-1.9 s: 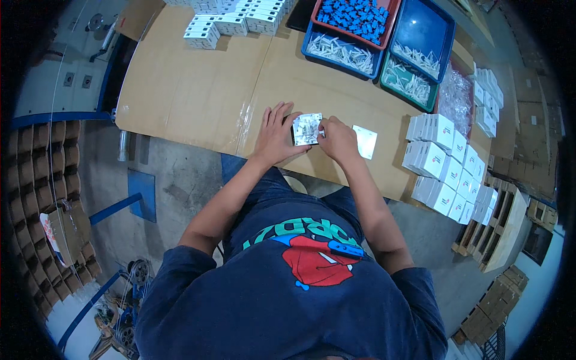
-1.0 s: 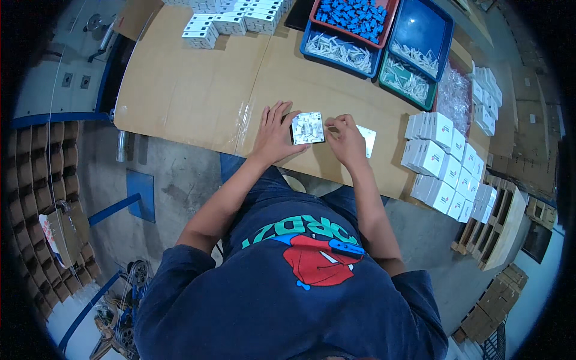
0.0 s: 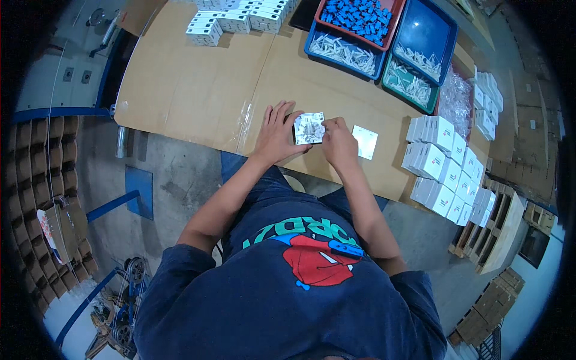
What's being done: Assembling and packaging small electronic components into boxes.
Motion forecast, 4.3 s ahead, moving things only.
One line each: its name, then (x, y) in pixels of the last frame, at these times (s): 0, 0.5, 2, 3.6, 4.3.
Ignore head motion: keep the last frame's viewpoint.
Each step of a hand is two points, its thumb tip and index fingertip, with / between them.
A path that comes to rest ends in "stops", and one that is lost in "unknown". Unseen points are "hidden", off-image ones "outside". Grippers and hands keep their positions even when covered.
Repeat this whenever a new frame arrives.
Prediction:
left hand: (307, 146)/(301, 112) (308, 146)/(302, 112) (307, 146)/(302, 113) (308, 130)/(306, 120) (306, 136)/(305, 132)
right hand: (326, 135)/(325, 126) (323, 147)/(322, 138) (310, 135)/(313, 127) (317, 126)/(316, 121) (322, 139)/(323, 136)

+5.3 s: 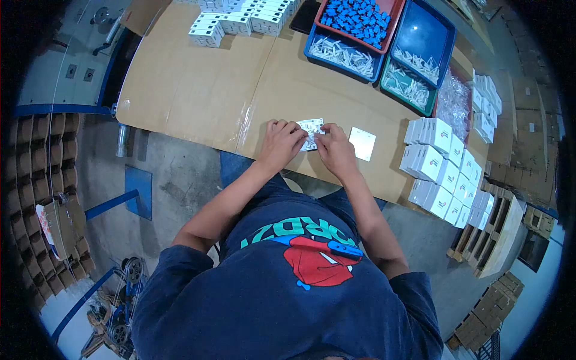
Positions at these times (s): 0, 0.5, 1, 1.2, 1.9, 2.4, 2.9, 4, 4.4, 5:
white square plastic housing base: (311, 134) (313, 135) (312, 135) (314, 135) (315, 134) (317, 133) (318, 133) (325, 126) stops
small clear plastic insert: (312, 136) (314, 139) (315, 138) (316, 140) (318, 143) (317, 142) (320, 138) (328, 127) stops
left hand: (304, 141)/(303, 135) (306, 144)/(303, 138) (306, 148)/(307, 141) (308, 149)/(308, 141) (309, 151)/(313, 139) (311, 152)/(315, 139) (312, 154)/(305, 121) (323, 145)/(311, 100) (318, 147)/(306, 107) (320, 147)/(308, 109)
right hand: (319, 143)/(318, 137) (323, 138)/(320, 134) (325, 138)/(324, 133) (326, 139)/(323, 136) (324, 145)/(326, 142) (326, 145)/(326, 138) (324, 145)/(327, 134) (361, 127)/(360, 122) (375, 45)/(377, 38) (376, 11)/(371, 2)

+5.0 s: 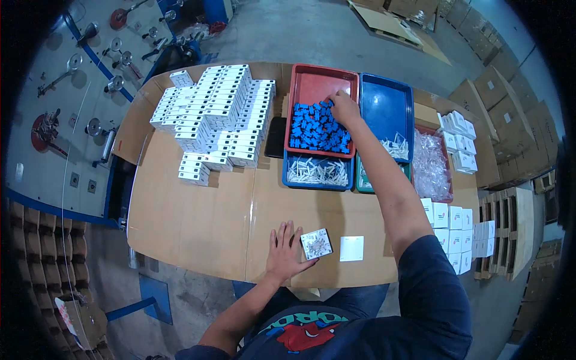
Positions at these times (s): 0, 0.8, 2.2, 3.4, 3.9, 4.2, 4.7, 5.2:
white square plastic housing base: (316, 244) (316, 244) (316, 244) (316, 244) (316, 244) (314, 241) (305, 251) (313, 289)
white square lid with logo: (352, 248) (352, 248) (352, 248) (352, 248) (352, 248) (350, 244) (364, 261) (376, 287)
small clear plastic insert: (317, 246) (317, 246) (317, 246) (317, 246) (317, 246) (315, 247) (307, 260) (313, 302)
small blue connector: (330, 103) (370, 162) (308, 235) (306, 234) (307, 235) (303, 233) (289, 239) (299, 267)
right hand: (335, 105)/(328, 97) (378, 173)/(373, 153) (311, 239)/(307, 229) (306, 257)/(304, 237) (318, 247)/(319, 232) (353, 247)/(365, 241) (368, 256)/(370, 243) (401, 278)/(382, 260)

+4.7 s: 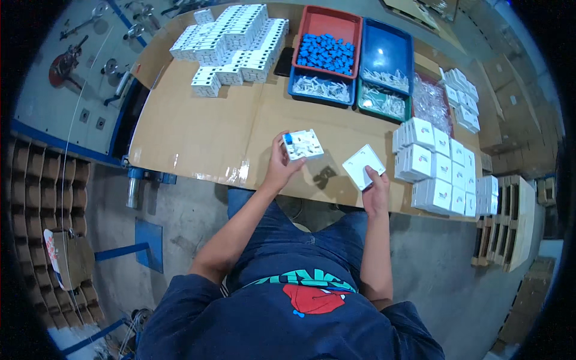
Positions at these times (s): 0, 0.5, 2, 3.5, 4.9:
white square plastic housing base: (303, 145) (308, 172) (313, 177) (322, 180) (302, 179)
white square lid with logo: (364, 166) (378, 178) (323, 181) (326, 179) (299, 184)
small clear plastic insert: (304, 148) (307, 179) hidden hidden hidden
small blue connector: (288, 139) (296, 156) (320, 159) hidden hidden
left hand: (304, 159)/(289, 131) (277, 156)/(305, 145) (308, 157)/(327, 153) (303, 156)/(333, 163) (289, 190)/(301, 169)
right hand: (368, 168)/(370, 158) (404, 181)/(383, 159) (323, 204)/(333, 157) (314, 206)/(332, 157) (297, 204)/(312, 205)

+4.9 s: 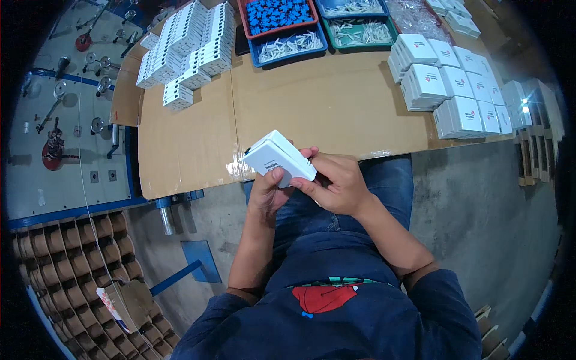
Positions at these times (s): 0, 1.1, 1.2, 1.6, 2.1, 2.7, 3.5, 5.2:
white square plastic housing base: (284, 154) (304, 152) (307, 153) (317, 151) (319, 145) (321, 152) (335, 157) (330, 166)
white square lid with logo: (275, 163) (305, 150) (307, 151) (317, 150) (322, 155) (324, 161) (337, 167) (334, 176)
left hand: (278, 171)/(291, 141) (291, 140)/(312, 137) (292, 140)/(312, 138) (306, 142)/(315, 140) (308, 150)/(312, 138) (317, 170)/(316, 144) (330, 179)/(328, 142) (321, 182)/(330, 157)
right hand: (292, 184)/(313, 178) (329, 140)/(327, 131) (326, 137)/(323, 133) (325, 136)/(319, 141) (332, 142)/(326, 134) (339, 161)/(326, 133) (340, 174)/(331, 150) (332, 178)/(335, 148)

